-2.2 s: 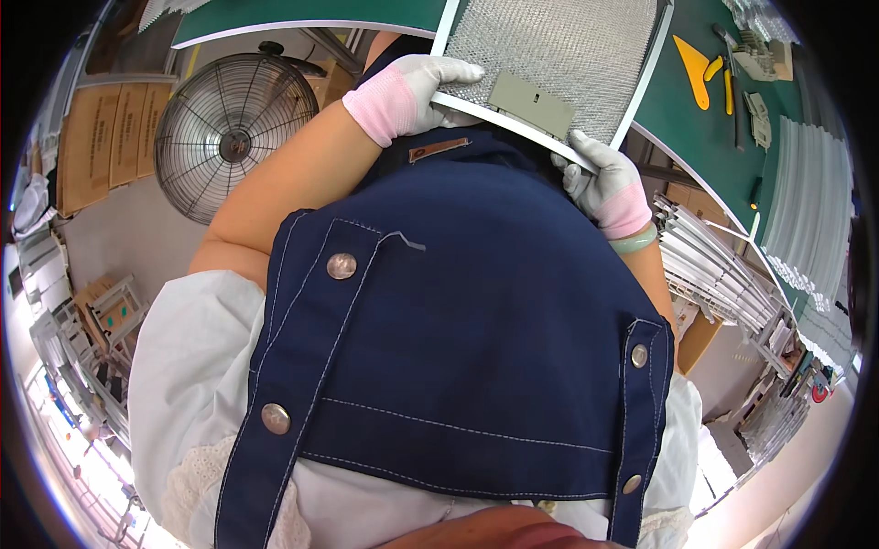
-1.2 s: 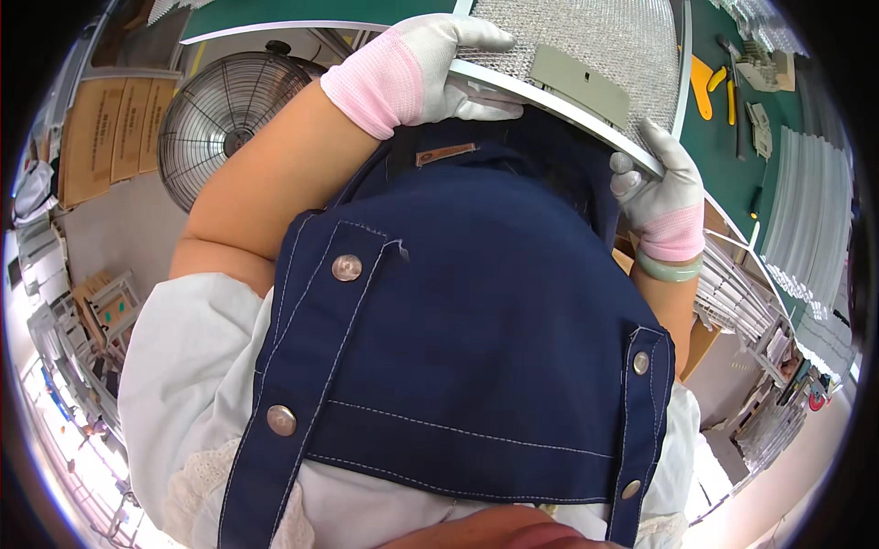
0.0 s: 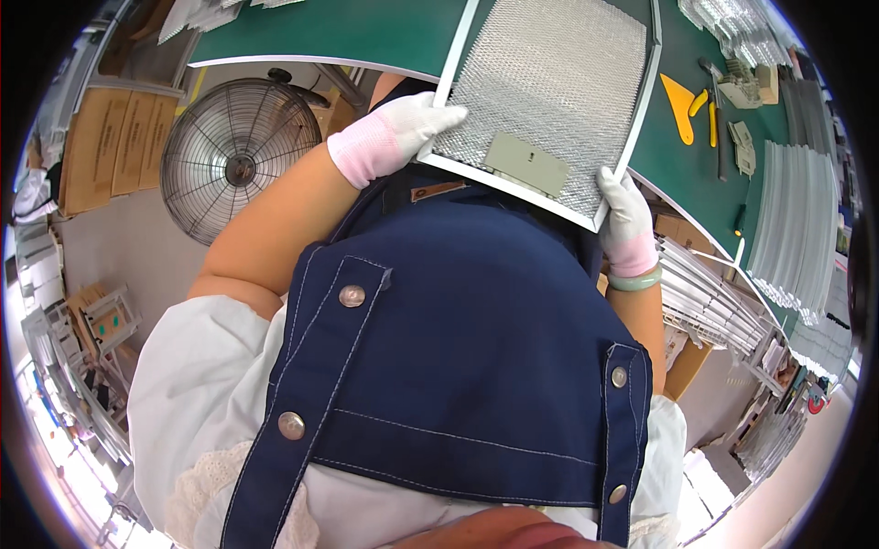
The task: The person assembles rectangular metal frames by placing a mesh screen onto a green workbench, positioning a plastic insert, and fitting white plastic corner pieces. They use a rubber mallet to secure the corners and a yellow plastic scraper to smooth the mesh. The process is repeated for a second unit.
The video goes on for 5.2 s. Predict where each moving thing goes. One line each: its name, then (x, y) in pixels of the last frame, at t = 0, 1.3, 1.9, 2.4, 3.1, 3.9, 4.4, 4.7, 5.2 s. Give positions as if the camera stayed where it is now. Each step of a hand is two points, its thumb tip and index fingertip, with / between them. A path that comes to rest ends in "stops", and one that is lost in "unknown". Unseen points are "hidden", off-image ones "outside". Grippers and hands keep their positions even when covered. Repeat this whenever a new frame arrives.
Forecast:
metal-framed mesh filter: (549, 89) (546, 95) (544, 87) (539, 91) (542, 88) (566, 94) (585, 67) (599, 47) (627, 18)
left hand: (471, 111)/(470, 122) (468, 131)/(468, 142) (469, 115)/(475, 111) (462, 117)/(472, 111) (465, 116)/(469, 113) (494, 83)/(488, 89) outside/(518, 4) outside unknown
right hand: (604, 168)/(589, 155) (597, 170)/(582, 163) (595, 152)/(587, 144) (575, 176)/(561, 168) (611, 170)/(594, 149) (613, 180)/(602, 155) (627, 187)/(624, 149) (632, 195)/(636, 149) (647, 208)/(657, 152)

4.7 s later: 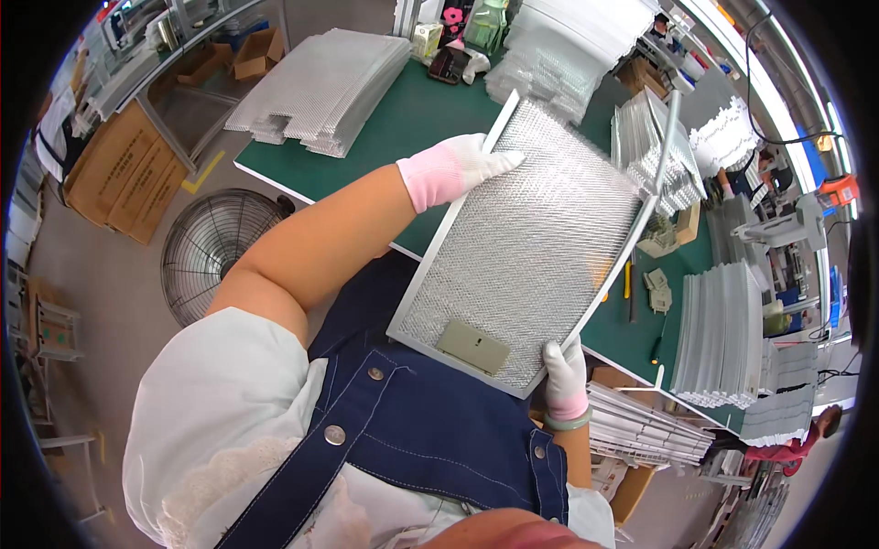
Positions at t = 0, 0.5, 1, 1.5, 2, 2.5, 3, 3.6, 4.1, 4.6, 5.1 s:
metal-framed mesh filter: (529, 240) (545, 222) (570, 236) (527, 319) (494, 336) (509, 331) (510, 338) (501, 341) (499, 339) (511, 329) (505, 331)
left hand: (518, 162)/(506, 158) (538, 112)/(544, 128) (510, 153)/(530, 117) (404, 347)/(400, 340) (582, 309)/(576, 280) (539, 273)/(530, 246) (542, 272)/(534, 251) (526, 268)/(514, 246) (520, 268)/(501, 247) (529, 262)/(516, 240) (511, 269)/(502, 248)
right hand: (546, 345)/(552, 311) (554, 351)/(566, 311) (603, 349)/(606, 309) (609, 348)/(596, 328) (585, 309)/(603, 301) (576, 292)/(592, 299) (550, 276)/(553, 269) (540, 271)/(552, 276) (525, 269)/(530, 261) (542, 266)/(546, 260) (531, 268)/(537, 260)

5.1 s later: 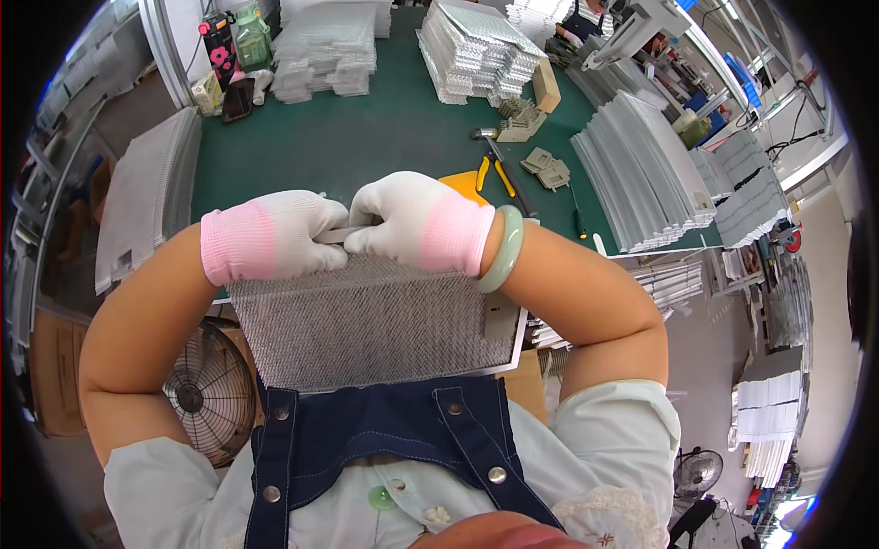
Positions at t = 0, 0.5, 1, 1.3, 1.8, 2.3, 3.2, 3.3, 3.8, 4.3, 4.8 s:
metal-framed mesh filter: (374, 318) (371, 314) (373, 318) (369, 319) (363, 322) (357, 317) (375, 299) (374, 305) (377, 299) (371, 306) (358, 310)
yellow plastic scraper: (463, 185) (463, 185) (463, 185) (463, 185) (463, 185) (463, 185) (463, 185) (466, 187) (451, 194) (429, 235) (398, 292)
left hand: (338, 262)/(323, 246) (338, 259)/(326, 244) (335, 261)/(318, 248) (333, 261)/(316, 249) (340, 249)/(325, 234) (345, 234)/(322, 229) (339, 234)/(322, 236) (339, 237)/(324, 239) (342, 236)/(332, 235) (343, 238)/(336, 237) (349, 241)/(338, 241)
right hand: (356, 247)/(366, 232) (354, 248)/(358, 226) (354, 249)/(351, 217) (360, 248)/(359, 229) (363, 235)/(392, 225) (377, 229)/(403, 228) (434, 194)/(445, 197) (477, 201)/(497, 197) (475, 205)/(475, 193) (453, 258)/(447, 240) (426, 315)/(414, 293)

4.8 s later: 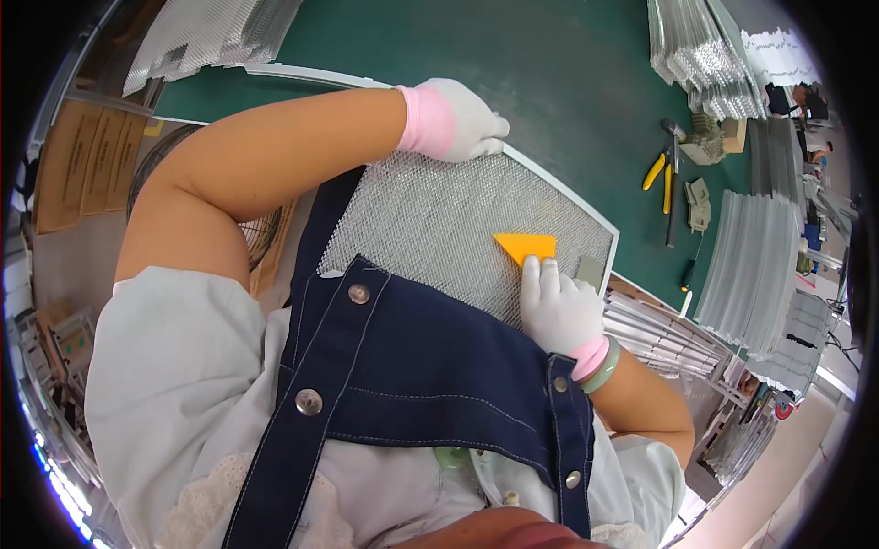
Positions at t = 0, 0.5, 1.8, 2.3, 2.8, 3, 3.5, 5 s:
metal-framed mesh filter: (460, 226) (461, 210) (470, 241) (474, 243) (464, 256) (465, 243) (667, 38) (658, 114)
yellow plastic scraper: (527, 248) (503, 190) (604, 130) stops
left hand: (494, 147)/(477, 135) (459, 125)/(453, 119) (469, 130)/(444, 117) (433, 114)/(407, 102) (428, 151)/(445, 112) (398, 161)/(396, 87) outside (473, 123)/(480, 96)
right hand: (533, 283)/(537, 254) (513, 225)/(517, 216) (528, 138)/(552, 156) (534, 142)/(547, 148) (464, 138)/(497, 144) (492, 145)/(521, 148) (800, 116)/(775, 87) (562, 186)/(571, 162)

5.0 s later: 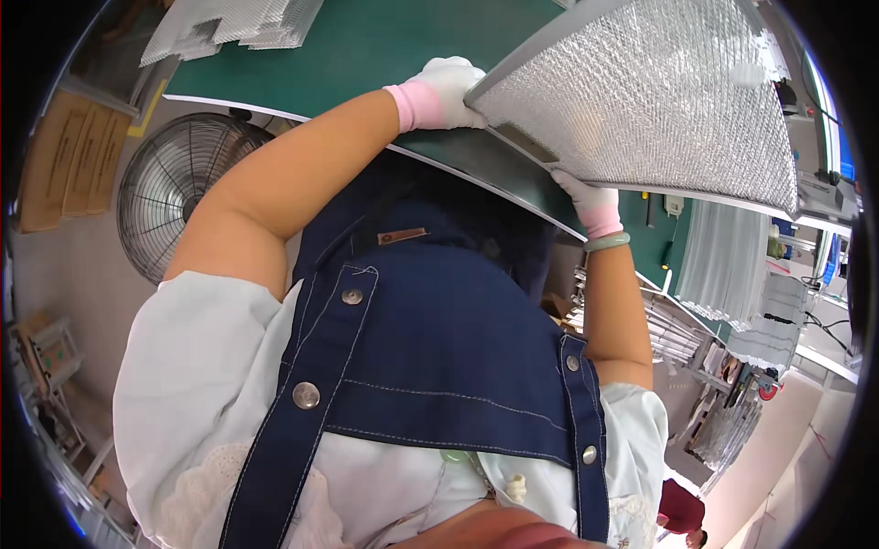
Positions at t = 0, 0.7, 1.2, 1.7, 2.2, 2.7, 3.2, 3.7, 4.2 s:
metal-framed mesh filter: (639, 110) (632, 85) (650, 74) (655, 68) (664, 68) (662, 70) (679, 76) (589, 171) (604, 164)
left hand: (479, 116)/(486, 93) (656, 25)/(633, 11) outside outside outside outside outside (623, 91)/(617, 80) (642, 82)/(640, 51)
right hand: (555, 174)/(562, 153) (550, 174)/(555, 155) (756, 119)/(757, 108) (753, 119)/(778, 89) (765, 119)/(785, 91) (757, 132)/(778, 86) (763, 115)/(783, 88) (676, 161)/(674, 128) (677, 167)/(679, 140)

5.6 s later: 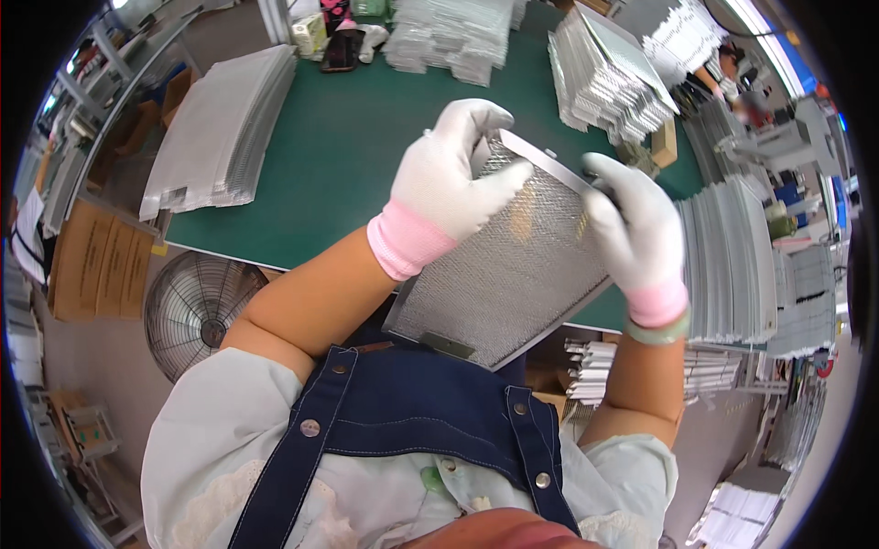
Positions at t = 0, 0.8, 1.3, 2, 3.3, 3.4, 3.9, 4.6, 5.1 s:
metal-framed mesh filter: (501, 268) (486, 267) (473, 273) (437, 77) (469, 127) stops
mallet with yellow and black tips: (613, 227) (613, 227) (613, 227) hidden (629, 216) (621, 222) (604, 230) (725, 192) (622, 237)
left hand: (526, 176)/(498, 123) (502, 175)/(505, 141) (483, 191)/(479, 149) (653, 237)/(657, 162) (549, 237)/(530, 207) (550, 242)/(533, 208) stops
right hand: (583, 195)/(595, 171) (536, 187)/(562, 187) (507, 191)/(537, 189) (613, 245)/(605, 222) (645, 262)/(650, 243) (643, 264)/(647, 241) (642, 256)/(642, 226) (710, 233)/(719, 211) (677, 245)/(664, 218)

